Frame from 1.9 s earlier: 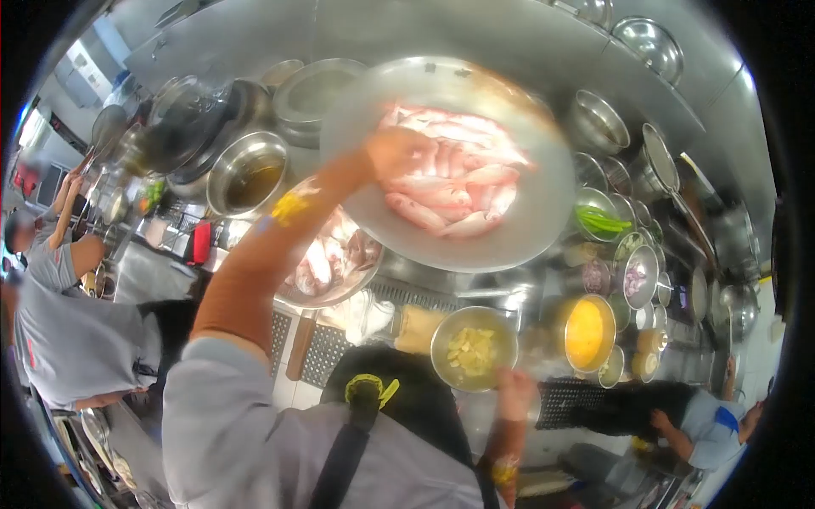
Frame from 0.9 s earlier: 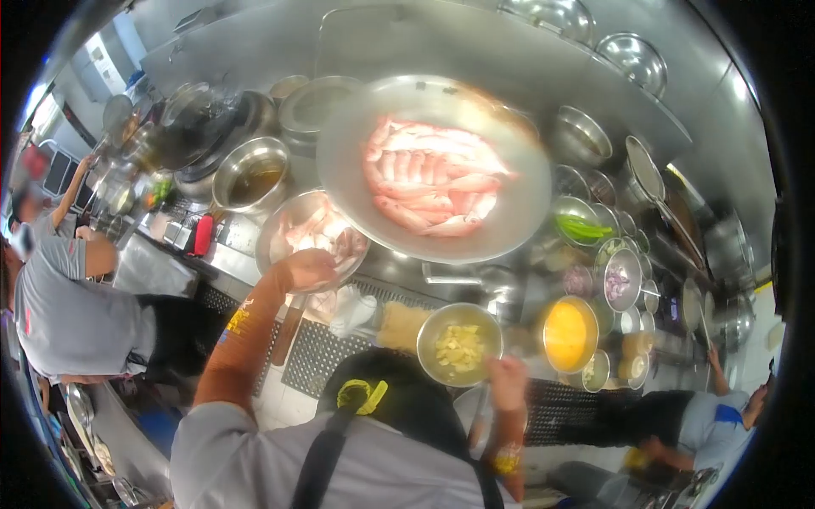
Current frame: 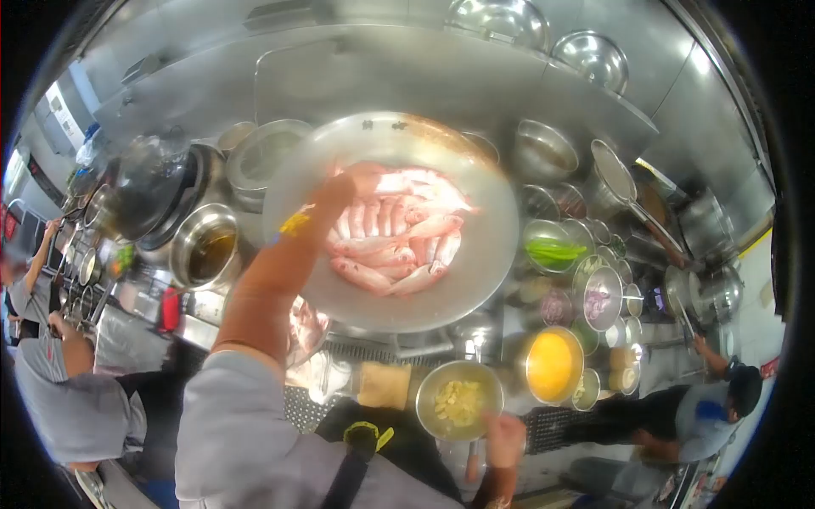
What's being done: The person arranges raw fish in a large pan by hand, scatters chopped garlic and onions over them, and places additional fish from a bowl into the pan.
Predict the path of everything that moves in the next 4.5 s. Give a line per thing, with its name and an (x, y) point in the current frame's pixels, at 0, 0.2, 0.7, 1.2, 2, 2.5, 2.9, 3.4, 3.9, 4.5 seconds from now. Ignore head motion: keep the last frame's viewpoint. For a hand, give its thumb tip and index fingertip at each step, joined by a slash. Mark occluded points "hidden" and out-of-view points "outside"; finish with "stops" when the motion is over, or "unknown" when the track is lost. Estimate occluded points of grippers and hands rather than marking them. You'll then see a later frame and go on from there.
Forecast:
small steel bowl: (460, 401) (462, 398) (462, 391) (495, 351) (488, 315) (522, 365) (526, 368) (498, 342) (481, 326) (540, 343)
handful of chopped garlic: (460, 397) (462, 404) (464, 403) (490, 340) (494, 240) (407, 147) (354, 227) stops
handful of chopped garlic: (458, 410) (459, 410) (461, 403) (491, 359) (482, 328) (514, 370) (517, 371) (482, 364) (478, 380) (429, 207)
left hand: (388, 181)/(391, 176) (400, 187)/(401, 183) (408, 199)/(407, 191) (475, 325)/(504, 313) (507, 271)/(514, 259) (426, 134)/(421, 125) (372, 152)/(365, 146) (485, 358)/(499, 351) (500, 374)/(482, 364) (449, 201)/(457, 192)
right hand: (488, 416)/(488, 429) (487, 418)/(485, 428) (490, 412)/(487, 424) (530, 365)/(529, 390) (521, 329)/(514, 346) (545, 382)/(537, 395) (550, 384)/(540, 399) (530, 357)/(527, 380) (522, 331)/(517, 352) (564, 360)/(555, 366)

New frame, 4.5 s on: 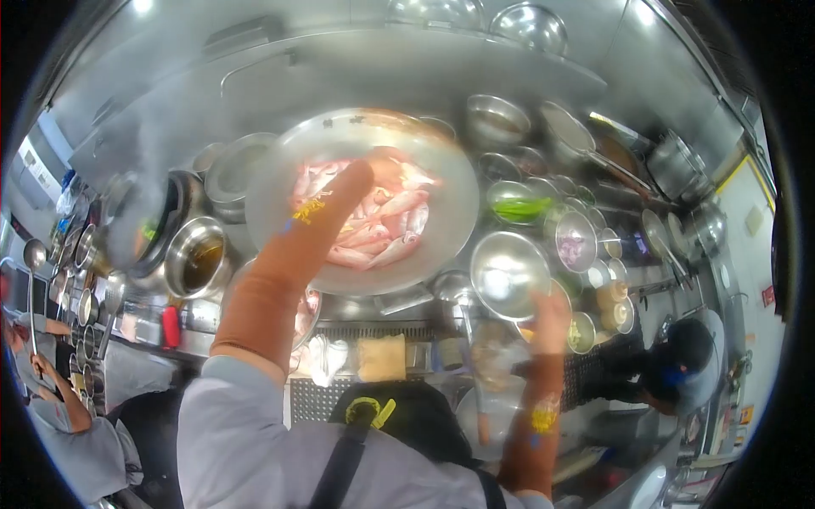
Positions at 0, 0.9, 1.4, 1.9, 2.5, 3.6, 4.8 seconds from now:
small steel bowl: (511, 275) (411, 353) (383, 355) stops
medium steel bowl: (574, 241) (574, 241) (574, 241) (574, 241) (610, 240) (411, 241) (455, 252)
handful of chopped garlic: (388, 178) (372, 192) stops
handful of sliced red onion: hidden hidden (572, 246) (572, 246) (608, 249) (412, 215) hidden
handful of sliced red onion: (570, 248) (570, 248) (570, 248) (570, 248) (606, 255) (412, 262) (445, 261)
left hand: (407, 172)/(413, 164) (351, 201)/(357, 178) (336, 238)/(333, 214) (304, 268)/(297, 247) (301, 275)/(296, 256) (417, 233)/(421, 220) (433, 209)/(435, 207)
right hand: (540, 291)/(533, 298) (441, 357)/(447, 366) (465, 349)/(464, 354) (576, 266)/(571, 274) (614, 266)/(609, 270) (446, 264)/(447, 278) (487, 278)/(492, 297)

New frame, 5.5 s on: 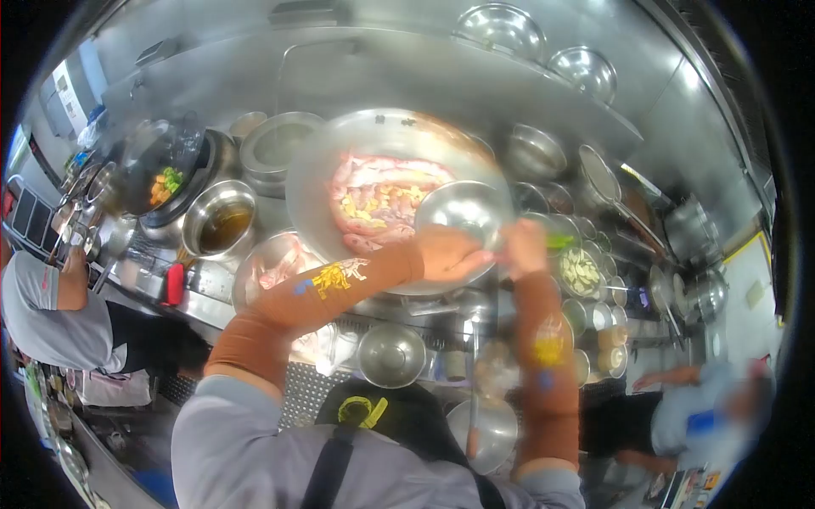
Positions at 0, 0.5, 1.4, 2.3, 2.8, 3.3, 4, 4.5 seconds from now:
small steel bowl: (391, 355) (391, 355) (391, 355) (391, 355) (391, 355) (419, 382) (504, 396) (500, 428)
medium steel bowl: (462, 221) (494, 191) (504, 236) (527, 290) (494, 365) (503, 374) (531, 396) (531, 423)
handful of sliced red onion: (472, 258) (446, 136) (394, 197) (410, 209) stops
left hand: (483, 262)/(470, 255) (460, 124)/(460, 123) (400, 190)/(403, 189) (387, 240)/(387, 236) (393, 333)/(394, 327) (435, 357)/(425, 345) (547, 307)/(553, 297) (541, 297)/(550, 299)
right hand: (502, 225)/(503, 229) (521, 201)/(522, 208) (533, 256)/(533, 271) (555, 318)/(554, 333) (512, 382)/(516, 394) (515, 393)/(515, 406) (537, 422)/(536, 435) (527, 455)/(523, 463)

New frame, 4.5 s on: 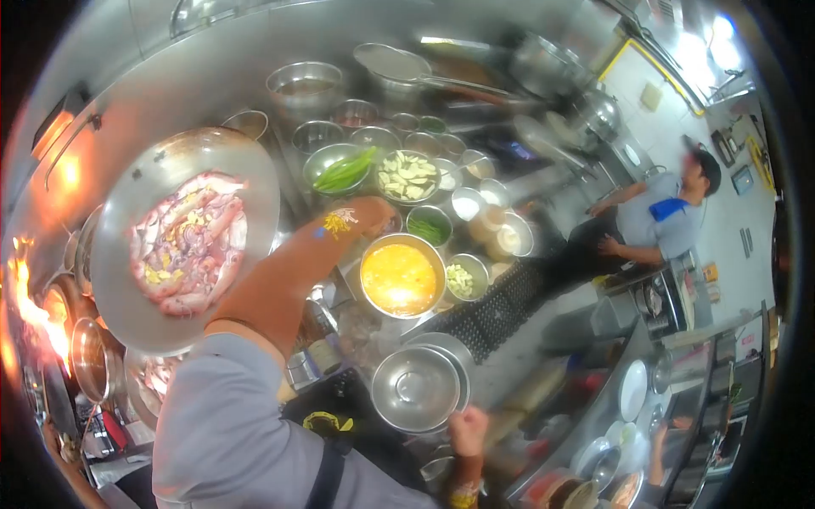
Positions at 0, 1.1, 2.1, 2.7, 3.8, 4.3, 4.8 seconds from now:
small steel bowl: (415, 388) (414, 384) (418, 380) (397, 382) (311, 367) (325, 384) outside
medium steel bowl: (423, 386) (419, 381) (426, 378) (405, 376) (331, 358) (348, 368) (213, 460)
handful of sliced red onion: (386, 223) (385, 221) (379, 212) (322, 127) (150, 194) (182, 255) hidden
left hand: (374, 230)/(389, 224) (392, 234)/(393, 227) (392, 197)/(386, 198) (318, 113)/(323, 115) (159, 190)/(163, 183) (151, 251)/(150, 237) (191, 482)/(190, 463)
right hand: (451, 412)/(453, 422) (447, 406)/(453, 418) (453, 403)/(457, 414) (442, 394)/(453, 405) (377, 369)/(385, 381) (392, 379)/(402, 392) (252, 441)/(260, 441)

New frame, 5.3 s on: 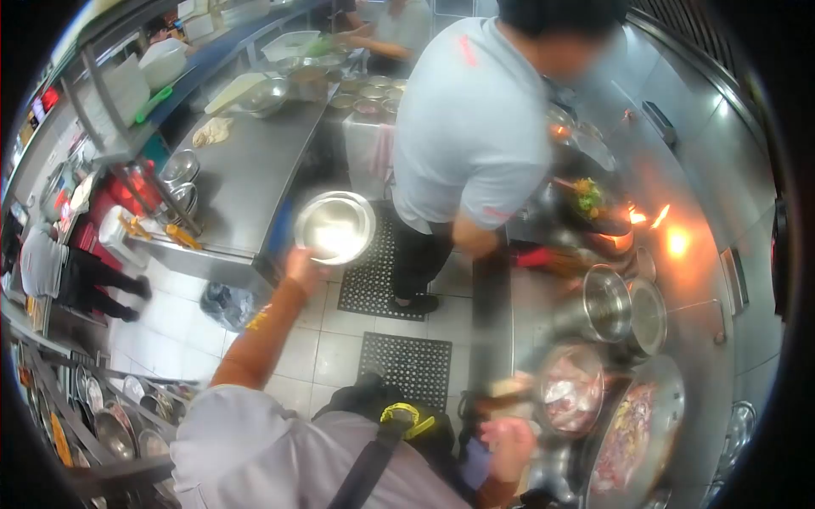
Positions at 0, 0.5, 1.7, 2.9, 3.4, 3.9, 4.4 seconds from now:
small steel bowl: (335, 228) (237, 198) hidden hidden hidden hidden hidden
whole pink fish: hidden hidden (574, 409) (649, 406) (600, 464) stops
left hand: (317, 248)/(316, 239) (371, 266)/(376, 271) (600, 410)/(603, 405) (648, 416)/(650, 410) (607, 469)/(612, 471) (643, 464)/(647, 462) (593, 423)/(588, 422)
right hand: (503, 425)/(499, 422) (470, 403)/(465, 402) outside outside (571, 503)/(585, 501) stops

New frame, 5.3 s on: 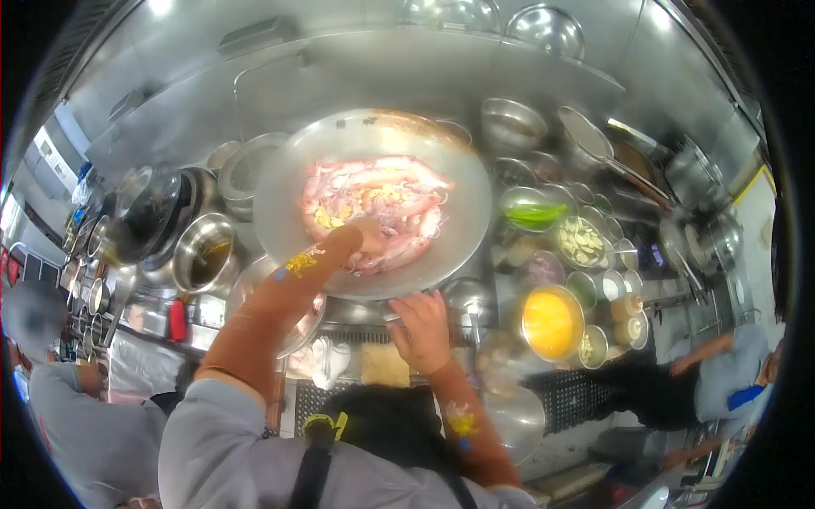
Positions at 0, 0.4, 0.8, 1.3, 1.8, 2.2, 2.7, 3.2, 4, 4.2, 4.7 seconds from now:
whole pink fish: hidden hidden hidden (268, 304) (244, 250) (379, 201) (419, 196) (421, 205) (431, 219) (434, 228) (427, 220)
left hand: (384, 248)/(374, 242) (392, 261)/(388, 248) (284, 226)/(284, 223) (301, 318)/(293, 320) (238, 265)/(241, 255) (369, 203)/(374, 189) (411, 184)/(414, 179) (436, 193)/(440, 190) (440, 211)/(441, 198) (437, 233)/(438, 227) (395, 212)/(401, 195)

